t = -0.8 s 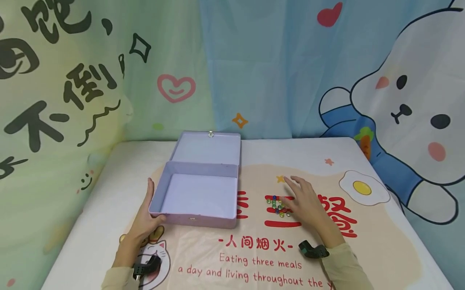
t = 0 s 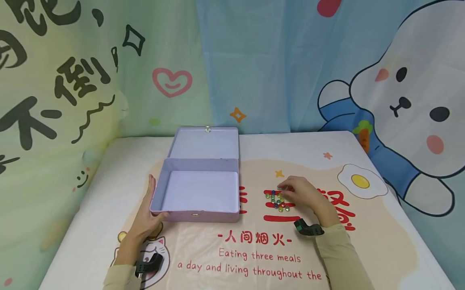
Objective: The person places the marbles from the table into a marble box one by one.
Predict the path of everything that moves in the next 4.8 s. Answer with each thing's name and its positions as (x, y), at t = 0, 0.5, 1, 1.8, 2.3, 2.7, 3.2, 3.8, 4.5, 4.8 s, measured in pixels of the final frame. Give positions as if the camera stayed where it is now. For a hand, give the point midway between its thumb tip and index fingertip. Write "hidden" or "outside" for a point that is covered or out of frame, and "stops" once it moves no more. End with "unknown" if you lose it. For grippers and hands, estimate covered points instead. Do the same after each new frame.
yellow-green glass marble: (279, 192) (277, 192) (277, 192) (281, 189) (280, 189) (278, 187) (276, 186) (271, 187) (263, 189) (259, 188)
right hand: (284, 190) (282, 194) (282, 194) (285, 191) (284, 189) (283, 186) (281, 186) (277, 187) (267, 189) (264, 188)

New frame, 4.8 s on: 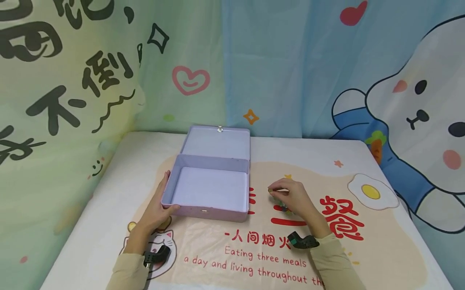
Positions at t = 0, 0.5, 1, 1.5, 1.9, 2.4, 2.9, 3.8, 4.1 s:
yellow-green glass marble: (270, 189) (267, 191) (263, 192) (261, 192) (257, 192) (251, 190) (247, 188) (232, 177) (227, 172)
right hand: (274, 190) (272, 191) (268, 192) (267, 192) (263, 192) (257, 190) (253, 187) (239, 177) (233, 173)

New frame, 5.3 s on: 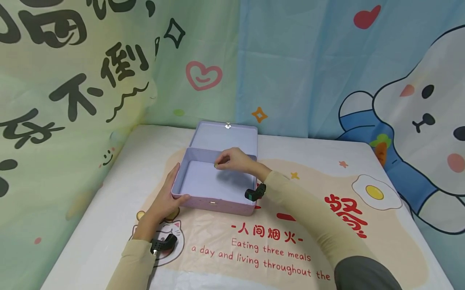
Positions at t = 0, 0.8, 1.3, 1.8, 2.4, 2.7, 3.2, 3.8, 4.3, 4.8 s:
yellow-green glass marble: (216, 165) (214, 171) stops
right hand: (222, 166) (221, 172) (223, 174) (222, 174) (221, 172) (220, 168) (227, 160) (266, 160) (301, 179) (309, 193)

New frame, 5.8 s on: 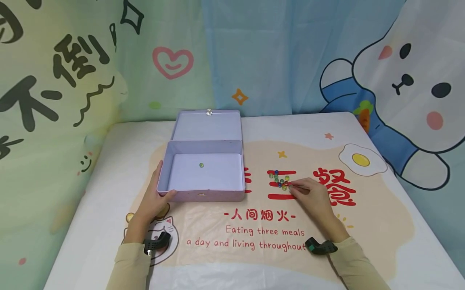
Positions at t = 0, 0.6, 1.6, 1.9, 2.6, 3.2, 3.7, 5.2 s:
dark bluish glass marble: (290, 187) (290, 187) (289, 187) (289, 187) (290, 187) (288, 187) (284, 185) (269, 181)
right hand: (294, 185) (293, 186) (292, 187) (292, 187) (293, 187) (292, 186) (289, 185) (273, 181)

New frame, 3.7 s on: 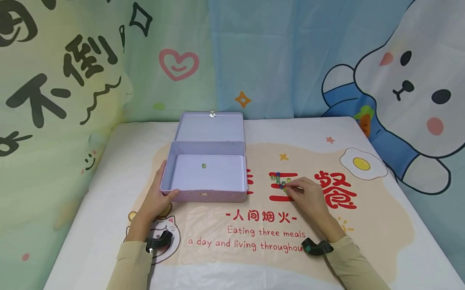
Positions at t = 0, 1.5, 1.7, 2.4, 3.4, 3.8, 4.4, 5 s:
dark bluish glass marble: (286, 187) (272, 182) (267, 182) (248, 177) (227, 174) (219, 167) (210, 167) (205, 162)
right hand: (290, 186) (275, 182) (271, 182) (252, 177) (232, 173) (226, 167) (217, 168) (214, 163)

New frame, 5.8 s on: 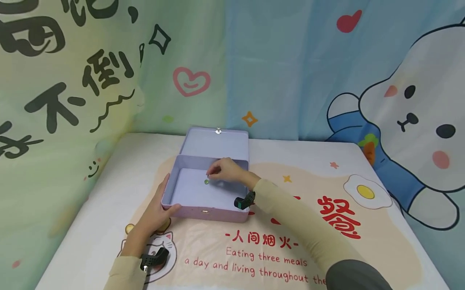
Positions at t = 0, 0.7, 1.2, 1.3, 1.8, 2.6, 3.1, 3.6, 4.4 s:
right hand: (216, 176) (218, 180) (218, 180) (218, 180) (219, 181) (218, 176) (229, 178) (273, 170) (300, 178)

